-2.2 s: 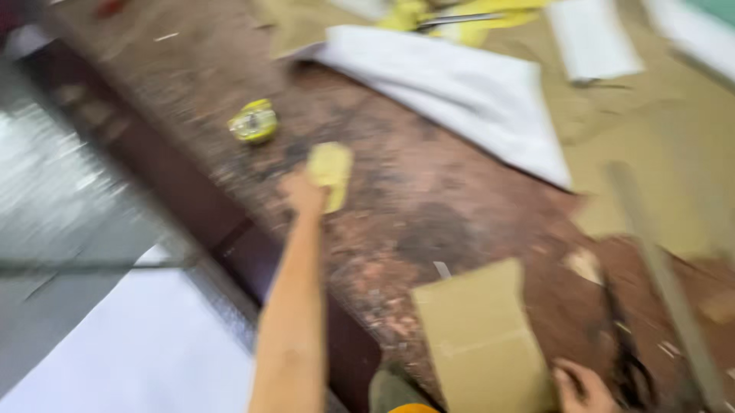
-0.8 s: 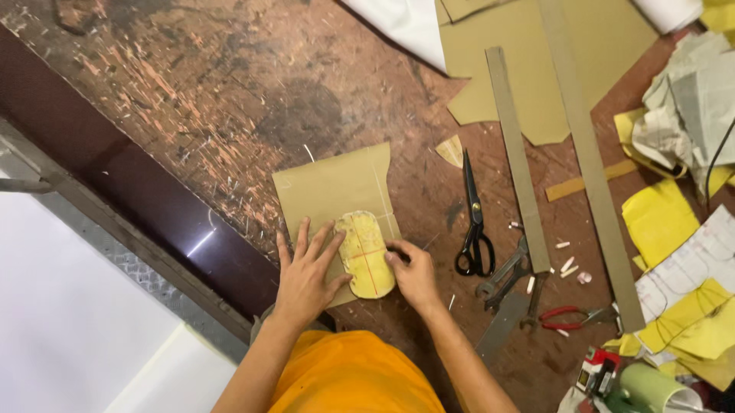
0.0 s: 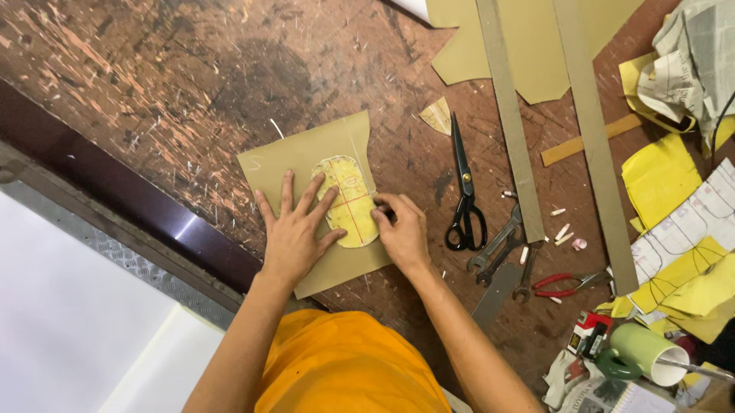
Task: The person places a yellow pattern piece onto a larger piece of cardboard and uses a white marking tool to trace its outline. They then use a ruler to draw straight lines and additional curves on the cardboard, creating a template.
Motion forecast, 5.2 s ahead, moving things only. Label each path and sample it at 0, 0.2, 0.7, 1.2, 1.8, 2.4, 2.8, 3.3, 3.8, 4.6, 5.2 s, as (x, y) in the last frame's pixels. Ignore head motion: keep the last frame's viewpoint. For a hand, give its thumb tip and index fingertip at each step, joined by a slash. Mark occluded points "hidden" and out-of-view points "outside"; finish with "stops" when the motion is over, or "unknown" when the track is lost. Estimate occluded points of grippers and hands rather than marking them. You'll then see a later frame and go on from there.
left hand: (344, 234)/(334, 189) (344, 234)/(335, 188) (345, 235)/(335, 188) (341, 230)/(326, 180) (325, 209)/(324, 181) (355, 220)/(348, 183) (359, 234)/(350, 182) (360, 236)/(352, 182) (360, 237)/(355, 181) (334, 232)/(317, 180) (334, 231)/(317, 180)
right hand: (376, 212)/(376, 196) (374, 212)/(376, 195) (376, 229)/(374, 202) (375, 228)/(374, 201) (376, 228)/(374, 201) (375, 229)/(374, 202) (386, 226)/(385, 197) (378, 232)/(377, 203) stops

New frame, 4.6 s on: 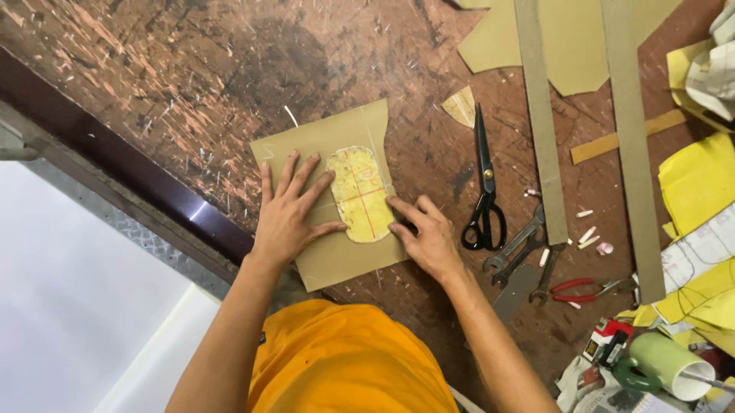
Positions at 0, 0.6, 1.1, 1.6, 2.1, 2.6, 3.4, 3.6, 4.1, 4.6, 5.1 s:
small white chalk stick: hidden hidden hidden hidden (438, 206) (393, 135) (349, 142) (359, 140) (374, 142) (380, 149) (381, 155)
left hand: (345, 227)/(330, 173) (346, 226)/(330, 173) (346, 225)/(330, 171) (371, 236)/(364, 168) (370, 237)/(367, 167) (368, 231)/(368, 163) (368, 227)/(367, 165) (368, 227)/(369, 164) (364, 222)/(372, 158) stops
right hand: (391, 227)/(391, 198) (391, 225)/(391, 196) (391, 225)/(392, 196) (393, 226)/(393, 196) (428, 209)/(420, 192) (377, 132)/(378, 138) (354, 141)/(352, 133) (363, 137)/(365, 131) (381, 139)/(381, 134) (384, 144)/(384, 139) (388, 153)/(389, 148)

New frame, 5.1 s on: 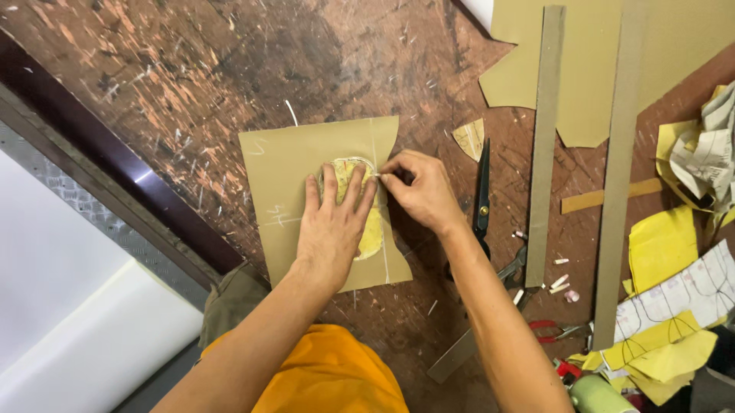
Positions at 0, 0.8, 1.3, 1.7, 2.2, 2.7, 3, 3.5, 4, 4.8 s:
small white chalk stick: (378, 176) (392, 223) (383, 212) (386, 236) (386, 251) (381, 260) (382, 263) (364, 274) (372, 282) (370, 272)
left hand: (351, 247)/(368, 177) (350, 252)/(368, 192) (352, 251)/(375, 212) (353, 252)/(375, 223) (353, 253)/(378, 235) (349, 258)/(378, 243) (343, 260)/(375, 244) (345, 258)/(376, 245) (340, 258)/(374, 246) (328, 257)/(365, 250)
right hand: (385, 175)/(386, 170) (398, 229)/(400, 219) (389, 215)/(391, 207) (391, 238)/(391, 232) (390, 255)/(391, 248) (385, 264)/(387, 257) (385, 270)/(388, 263) (366, 280)/(370, 274) (374, 286)/(378, 279) (346, 272)/(363, 266)

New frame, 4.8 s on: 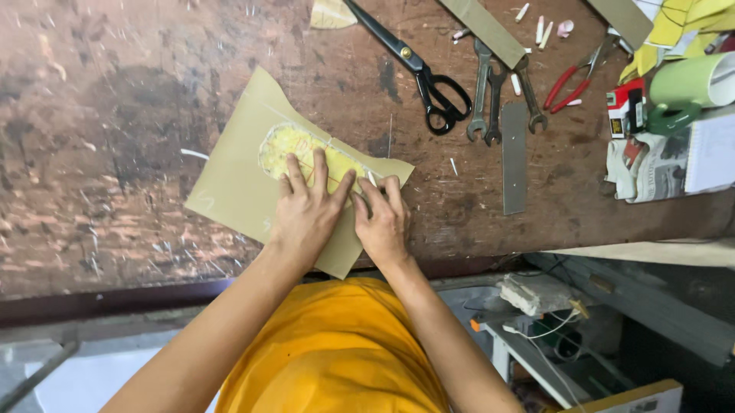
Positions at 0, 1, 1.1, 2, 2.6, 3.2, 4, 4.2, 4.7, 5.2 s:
yellow oval pattern piece: (310, 159) (330, 189) (327, 191) (326, 195) (328, 200) (317, 205) stops
small white chalk stick: (371, 179) (360, 205) (357, 207) (339, 227) (334, 230) (325, 231) (288, 215) (316, 231) (284, 212) (342, 228)
left hand: (331, 201)/(350, 168) (313, 215)/(348, 203) (311, 216)/(346, 205) (306, 219)/(340, 211) (299, 213)/(331, 217) (289, 195)/(324, 223) (288, 187)/(326, 220) (295, 180)/(328, 221) (290, 187)/(324, 222) (294, 184)/(339, 211)
right hand: (354, 197)/(361, 180) (365, 211)/(369, 206) (361, 213)/(365, 209) (337, 234)/(341, 229) (333, 237)/(336, 233) (322, 237)/(323, 235) (288, 224)/(293, 220) (308, 236)/(312, 233) (286, 219)/(290, 219) (332, 238)/(335, 230)

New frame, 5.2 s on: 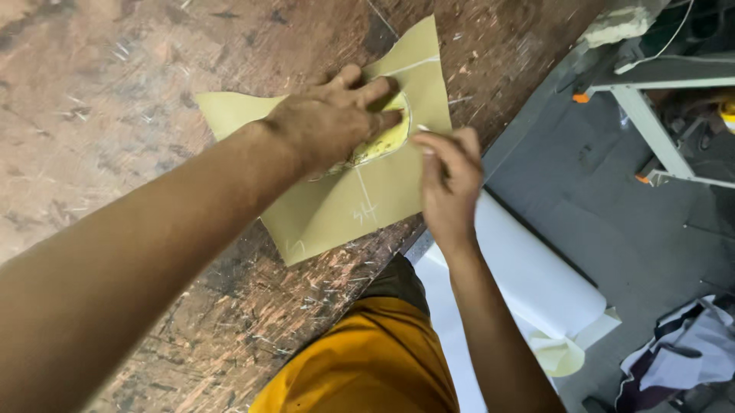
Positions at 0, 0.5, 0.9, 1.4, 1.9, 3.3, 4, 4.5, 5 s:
yellow oval pattern piece: (373, 133) (342, 114) (340, 112) (301, 110) (302, 102) (289, 136) (326, 125) (331, 125) (337, 118)
small white chalk stick: (421, 128) (407, 123) (401, 83) (331, 64) (242, 80) (259, 159) (275, 167) (267, 170) (284, 165)
left hand: (335, 137)/(397, 117) (358, 164)/(356, 123) (361, 156)/(356, 113) (358, 111)/(318, 89) (334, 103)/(290, 98) (331, 82)/(299, 91) (322, 64)/(288, 73) (329, 65)/(293, 81) (323, 59)/(278, 77)
right hand: (421, 148)/(416, 138) (393, 146)/(397, 120) (398, 110)/(391, 91) (365, 94)/(327, 80) (247, 65)/(229, 70) (253, 145)/(244, 156) (268, 151)/(264, 164) (261, 163)/(254, 165) (280, 155)/(273, 161)

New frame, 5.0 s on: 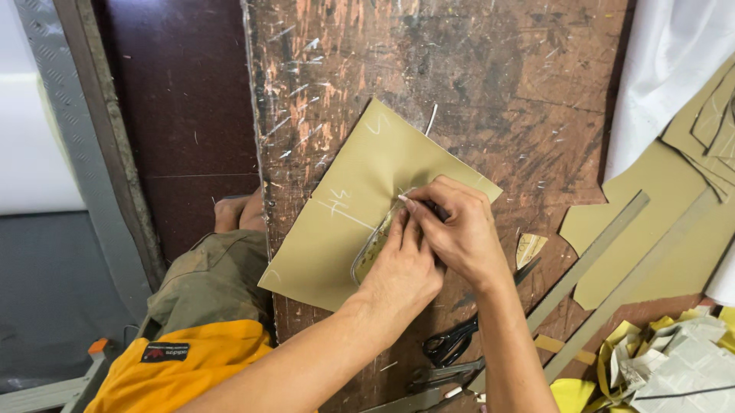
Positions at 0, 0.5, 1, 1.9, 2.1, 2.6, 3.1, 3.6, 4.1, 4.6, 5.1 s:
yellow oval pattern piece: (374, 244) (375, 249) (403, 219) (411, 218) (411, 216) (401, 221) (406, 224) (387, 230) (381, 239) (399, 228) (409, 217)
small white chalk stick: (402, 198) (397, 207) (378, 229) (391, 209) (397, 204) (405, 196) (486, 200) (419, 196) (405, 201) (483, 184) (445, 201)
left hand: (419, 279)/(433, 242) (414, 293)/(432, 245) (413, 286)/(419, 258) (407, 295)/(419, 257) (407, 296)/(421, 256) (404, 302)/(420, 263) (412, 278)/(427, 239) (405, 296)/(418, 257) (409, 297)/(415, 262) (415, 282)/(426, 235) (410, 272)/(426, 228)
right hand: (413, 207)/(413, 196) (410, 210)/(407, 198) (391, 235)/(389, 222) (399, 220)/(402, 212) (403, 214)/(407, 205) (410, 208)/(414, 198) (484, 203)/(485, 203) (422, 202)/(427, 197) (410, 207)/(415, 202) (485, 189)/(487, 188) (454, 206)/(459, 201)

